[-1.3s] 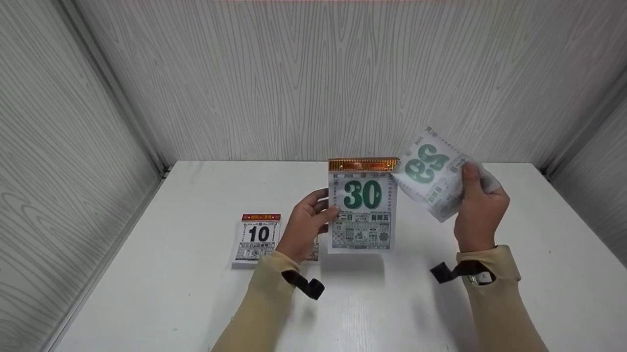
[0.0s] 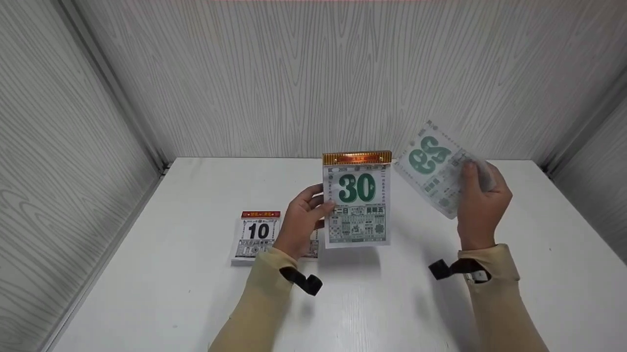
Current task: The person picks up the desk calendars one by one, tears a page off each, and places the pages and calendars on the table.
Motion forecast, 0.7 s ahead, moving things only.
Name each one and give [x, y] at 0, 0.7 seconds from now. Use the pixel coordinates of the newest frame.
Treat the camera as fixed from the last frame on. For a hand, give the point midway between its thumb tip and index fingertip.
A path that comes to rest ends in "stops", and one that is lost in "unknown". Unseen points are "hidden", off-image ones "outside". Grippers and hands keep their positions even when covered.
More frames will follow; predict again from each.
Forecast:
green number 29 calendar page: [439, 169] [421, 183]
right hand: [461, 155] [431, 163]

